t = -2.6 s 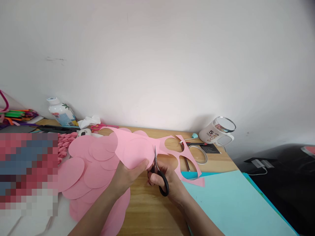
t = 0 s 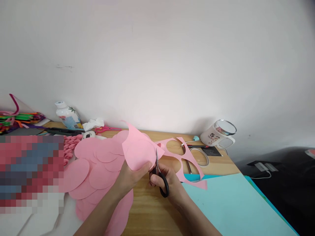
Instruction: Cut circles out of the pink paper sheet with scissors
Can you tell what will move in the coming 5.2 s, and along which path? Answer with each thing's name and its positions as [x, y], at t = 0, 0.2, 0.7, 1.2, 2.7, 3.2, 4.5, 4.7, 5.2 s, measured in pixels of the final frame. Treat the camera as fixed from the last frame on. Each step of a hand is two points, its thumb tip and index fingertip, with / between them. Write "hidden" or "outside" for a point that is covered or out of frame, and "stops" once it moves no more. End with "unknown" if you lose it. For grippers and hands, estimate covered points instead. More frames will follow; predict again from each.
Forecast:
left hand: [151, 162]/[151, 167] [151, 162]/[151, 168] [150, 163]/[152, 163] [149, 162]/[151, 156] [150, 160]/[151, 158] [153, 163]/[156, 159] [152, 163]/[156, 155] [152, 164]/[156, 154] [150, 162]/[153, 157]

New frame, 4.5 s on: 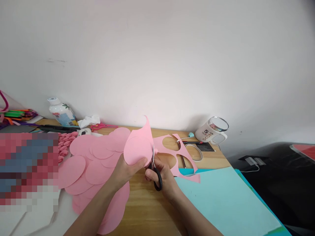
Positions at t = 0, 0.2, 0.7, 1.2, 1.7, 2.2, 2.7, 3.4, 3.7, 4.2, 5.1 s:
left hand: [148, 158]/[152, 150] [147, 158]/[152, 149] [146, 157]/[149, 152] [148, 159]/[152, 152] [147, 160]/[149, 152] [146, 158]/[149, 155] [145, 155]/[147, 153] [146, 158]/[148, 150] [146, 157]/[147, 152] [145, 156]/[145, 151] [144, 156]/[144, 152]

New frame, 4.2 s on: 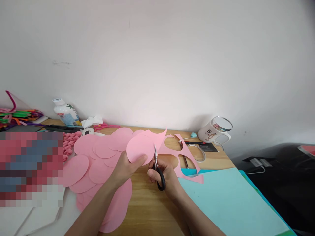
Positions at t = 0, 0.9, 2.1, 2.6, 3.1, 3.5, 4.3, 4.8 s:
left hand: [147, 155]/[147, 151] [146, 155]/[146, 152] [146, 155]/[146, 155] [146, 154]/[146, 153] [146, 157]/[146, 155] [145, 156]/[145, 156] [145, 155]/[143, 157] [146, 156]/[146, 152]

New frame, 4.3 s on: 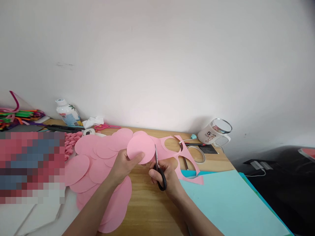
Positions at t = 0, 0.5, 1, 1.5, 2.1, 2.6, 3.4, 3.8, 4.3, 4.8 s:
left hand: [145, 155]/[144, 158] [146, 156]/[146, 153] [146, 157]/[146, 155] [145, 159]/[145, 156] [145, 154]/[145, 152] [147, 158]/[146, 154] [144, 158]/[144, 156] [143, 154]/[143, 157] [142, 154]/[138, 162] [141, 150]/[137, 162]
right hand: [147, 172]/[151, 174] [146, 174]/[149, 169] [147, 174]/[150, 168] [146, 173]/[151, 170] [146, 173]/[150, 171] [146, 175]/[156, 171] [147, 174]/[153, 169] [147, 172]/[152, 168] [146, 174]/[149, 166] [147, 171]/[149, 176]

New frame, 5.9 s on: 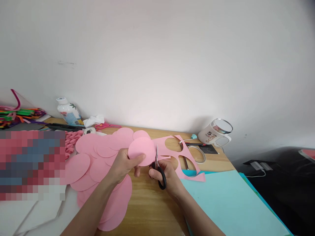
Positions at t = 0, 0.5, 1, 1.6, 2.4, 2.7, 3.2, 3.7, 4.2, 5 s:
black-handled scissors: [158, 167] [158, 167] [158, 166] [158, 167] [158, 166] [158, 166] [159, 166] [175, 159] [179, 157] [181, 164]
pink paper sheet with holes: [168, 151] [169, 151] [169, 151] [169, 151] [169, 151] [169, 151] [169, 151] [160, 153] [161, 159] [160, 156]
pink paper circle: [142, 151] [142, 152] [142, 151] [141, 149] [142, 150] [143, 150] [143, 149] [111, 139] [105, 149] [105, 149]
left hand: [146, 159]/[141, 167] [146, 159]/[140, 167] [146, 157]/[138, 170] [145, 155]/[141, 167] [147, 157]/[141, 166] [146, 158]/[141, 166] [146, 156]/[140, 164] [114, 137]/[116, 142] [150, 166]/[154, 156] [154, 164]/[158, 165]
right hand: [148, 171]/[154, 175] [148, 172]/[154, 173] [148, 171]/[152, 172] [148, 172]/[153, 177] [148, 172]/[152, 170] [148, 171]/[153, 174] [149, 169]/[154, 174] [168, 154]/[168, 156] [173, 151]/[176, 149] [174, 156]/[180, 152]

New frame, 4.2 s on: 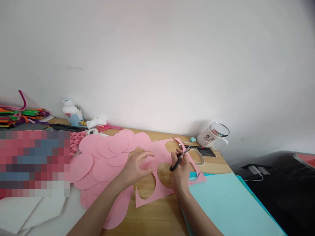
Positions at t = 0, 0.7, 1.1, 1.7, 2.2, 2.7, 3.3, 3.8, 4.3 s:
black-handled scissors: [179, 158] [181, 164] [164, 170] [177, 160] [159, 168] [157, 171] [158, 168] [160, 170] [162, 169]
pink paper sheet with holes: [162, 159] [160, 156] [146, 139] [155, 148] [137, 142] [140, 149] [139, 148] [137, 151] [139, 152]
left hand: [151, 167]/[155, 156] [155, 165]/[159, 165] [132, 142]/[133, 147] [150, 157]/[154, 154] [142, 145]/[136, 158] [148, 154]/[146, 159] [150, 160]/[146, 163] [148, 158]/[147, 158] [147, 164]/[145, 166]
right hand: [174, 153]/[176, 151] [174, 157]/[180, 153] [155, 165]/[158, 160] [168, 155]/[170, 150] [150, 170]/[151, 164] [149, 176]/[150, 173] [149, 170]/[152, 172] [151, 173]/[153, 167] [151, 172]/[151, 164]

